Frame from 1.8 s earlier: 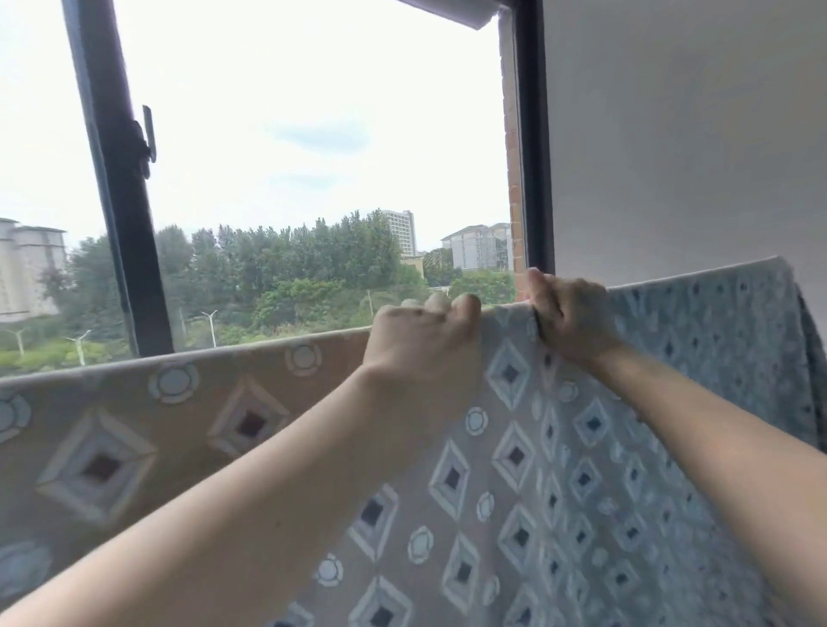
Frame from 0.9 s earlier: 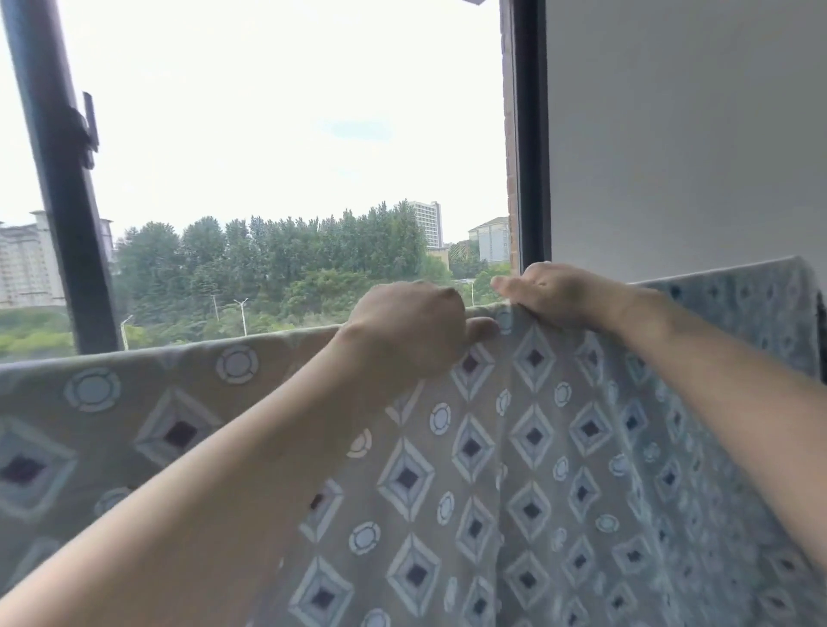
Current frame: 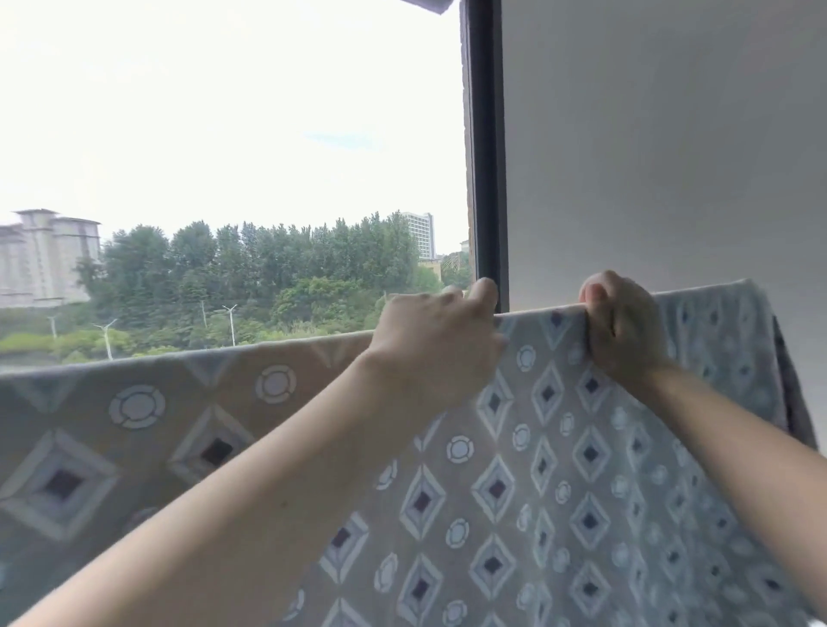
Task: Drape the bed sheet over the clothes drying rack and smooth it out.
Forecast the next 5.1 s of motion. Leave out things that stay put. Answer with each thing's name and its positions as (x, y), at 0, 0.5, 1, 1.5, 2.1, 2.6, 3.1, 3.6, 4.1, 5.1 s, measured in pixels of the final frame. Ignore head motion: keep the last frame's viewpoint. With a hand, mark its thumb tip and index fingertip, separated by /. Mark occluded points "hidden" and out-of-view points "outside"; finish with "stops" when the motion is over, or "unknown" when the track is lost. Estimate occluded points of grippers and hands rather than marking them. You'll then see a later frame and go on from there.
gray diamond-patterned bed sheet: (465, 472) (523, 444) (526, 427) (580, 426) (648, 401) (668, 400) (649, 393) (649, 407) (648, 400) (659, 403)
left hand: (504, 320)/(477, 308) (508, 269)/(492, 298) (566, 296)/(530, 322) (623, 298)/(613, 311) (680, 269)/(680, 279) (722, 271)/(730, 277) (662, 263)/(669, 264) (725, 278)/(687, 281) (694, 281)/(690, 290) (699, 277)/(668, 289)
right hand: (592, 281)/(591, 312) (605, 284)/(605, 306) (573, 305)/(572, 314) (690, 266)/(689, 296) (752, 285)/(744, 304) (766, 295)/(745, 314) (690, 263)/(683, 277) (755, 353)/(747, 369) (706, 294)/(715, 301) (715, 268)/(714, 294)

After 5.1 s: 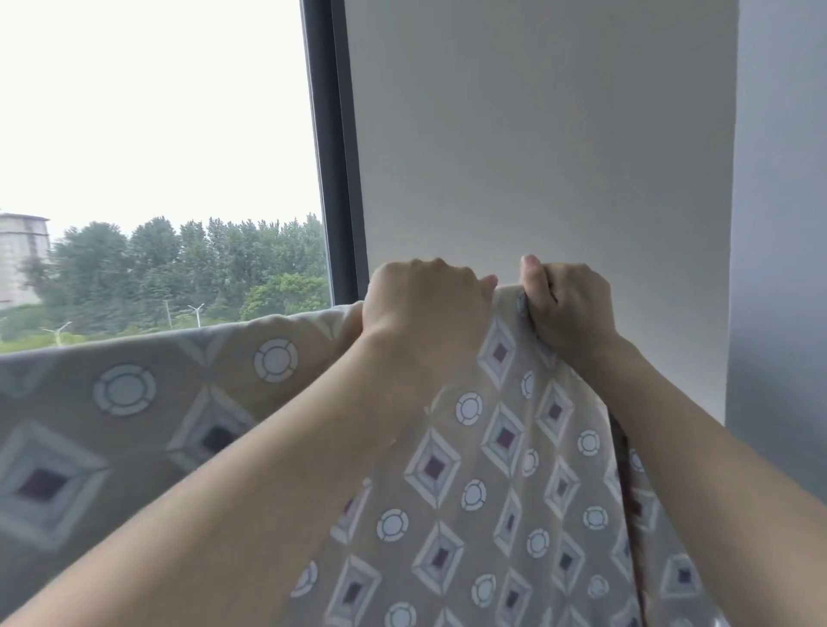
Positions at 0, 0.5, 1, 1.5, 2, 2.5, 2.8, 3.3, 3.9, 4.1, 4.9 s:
gray diamond-patterned bed sheet: (439, 472) (408, 484) (317, 510) (209, 560) outside outside outside hidden hidden hidden hidden
left hand: (484, 277)/(456, 295) (454, 269)/(418, 311) (364, 279)/(316, 337) (242, 299)/(205, 335) outside outside outside unknown
right hand: (534, 262)/(539, 300) (494, 271)/(506, 311) (442, 266)/(464, 314) (345, 271)/(371, 325) (248, 283)/(267, 342) (62, 295)/(92, 370) outside outside unknown

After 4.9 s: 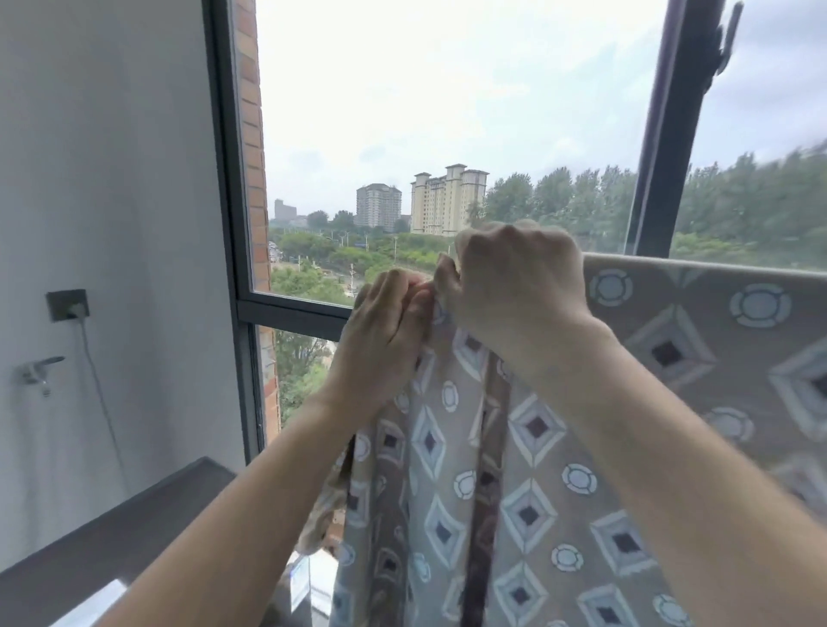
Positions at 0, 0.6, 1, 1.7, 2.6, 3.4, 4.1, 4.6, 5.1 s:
gray diamond-patterned bed sheet: (543, 465) (466, 471) (464, 481) (481, 500) (483, 458) (515, 453) (580, 472) (569, 472) (611, 466)
left hand: (421, 284)/(421, 304) (341, 345)/(354, 355) (320, 309)/(324, 320) (400, 414)/(428, 470) (377, 306)/(352, 313) (399, 235)/(407, 271) (471, 262)/(462, 288) (430, 309)/(425, 332) (549, 185)/(549, 231)
right hand: (432, 241)/(470, 268) (417, 273)/(452, 299) (414, 273)/(451, 300) (423, 277)/(451, 306) (446, 231)/(482, 265) (514, 229)/(552, 267) (577, 198)/(603, 232) (525, 258)/(583, 282) (551, 230)/(614, 277)

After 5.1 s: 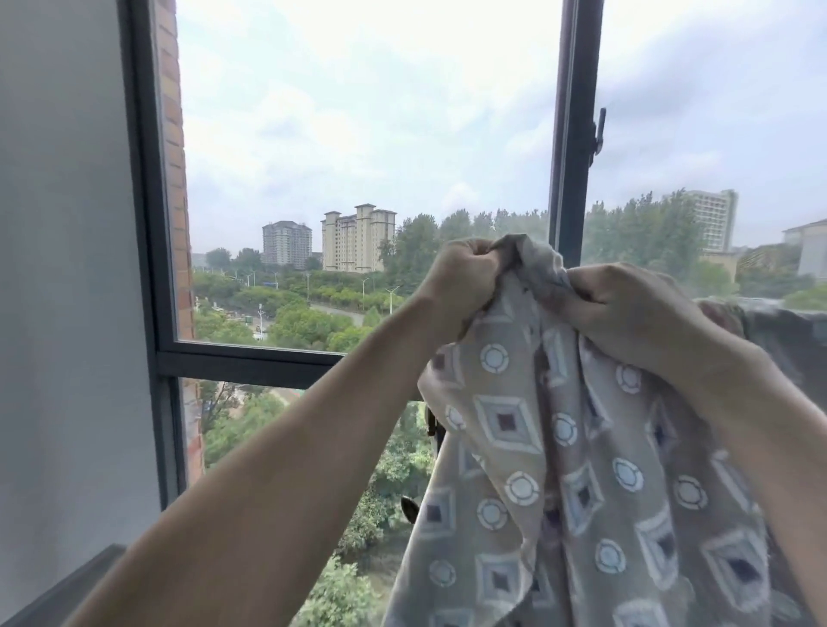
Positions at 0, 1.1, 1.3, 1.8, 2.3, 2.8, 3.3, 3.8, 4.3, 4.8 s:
gray diamond-patterned bed sheet: (594, 459) (623, 484) (632, 484) (655, 484) (702, 497) (736, 484) (826, 483) outside outside outside
left hand: (517, 243)/(518, 277) (464, 334)/(480, 306) (523, 296)/(506, 330) (579, 274)/(554, 314) (580, 263)/(561, 317) (622, 268)/(597, 319) (821, 269)/(742, 331) outside outside outside
right hand: (535, 279)/(575, 312) (558, 271)/(571, 307) (585, 271)/(602, 316) (625, 269)/(652, 319) (749, 269)/(775, 328) outside outside outside outside outside

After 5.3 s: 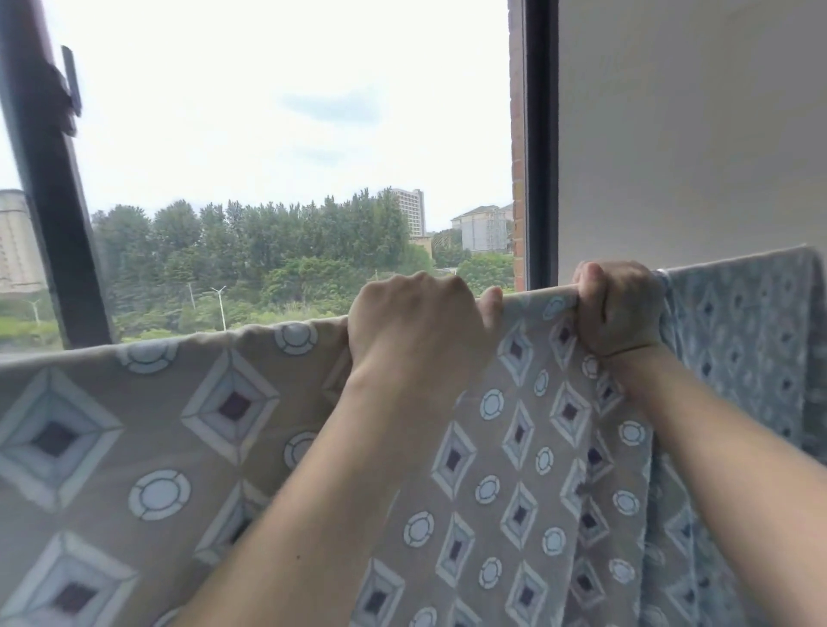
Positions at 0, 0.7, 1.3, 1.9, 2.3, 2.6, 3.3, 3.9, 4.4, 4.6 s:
gray diamond-patterned bed sheet: (485, 459) (580, 413) (619, 389) (685, 382) (700, 376) (704, 377) (759, 361) (762, 356) (758, 353) (745, 356)
left hand: (507, 278)/(442, 333) (583, 262)/(565, 308) (635, 254)/(618, 296) (716, 248)/(694, 281) (750, 243)/(726, 275) (740, 252)/(733, 274) (797, 252)/(787, 261) (815, 248)/(803, 257) (817, 247)/(808, 260) (809, 246)/(807, 262)
right hand: (594, 259)/(585, 294) (668, 251)/(660, 287) (707, 246)/(692, 271) (740, 240)/(727, 269) (752, 244)/(740, 268) (773, 239)/(758, 268) (802, 235)/(789, 253) outside outside (798, 254)/(819, 273)

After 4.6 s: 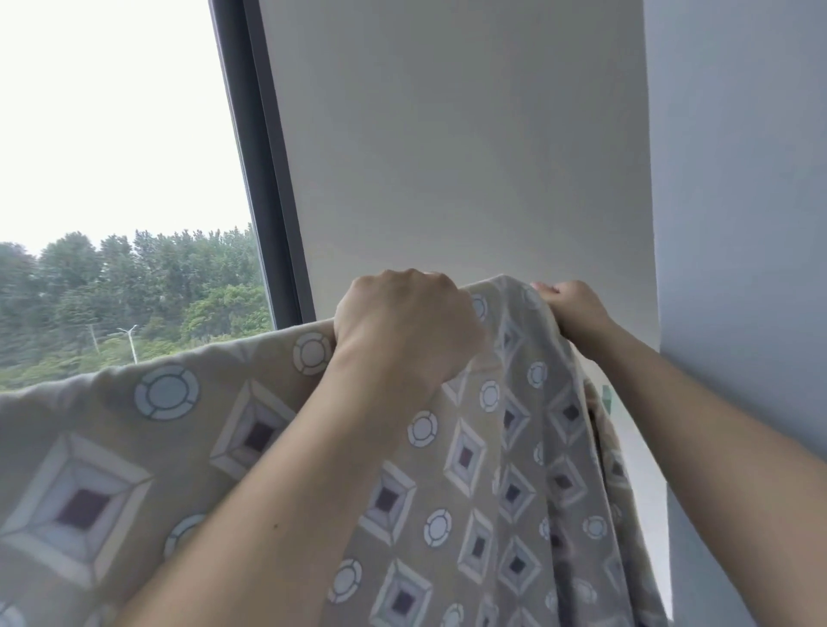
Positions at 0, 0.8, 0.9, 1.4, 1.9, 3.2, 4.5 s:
gray diamond-patterned bed sheet: (426, 472) (426, 490) (427, 498) (423, 513) (425, 517) outside hidden
left hand: (450, 290)/(439, 322) (463, 295)/(450, 329) (459, 293)/(445, 327) (454, 293)/(439, 327) (463, 287)/(439, 330) outside unknown
right hand: (534, 284)/(553, 311) (587, 337)/(573, 386) (588, 344)/(576, 381) (571, 483)/(579, 480) (546, 367)/(535, 347) (161, 308)/(215, 375) outside

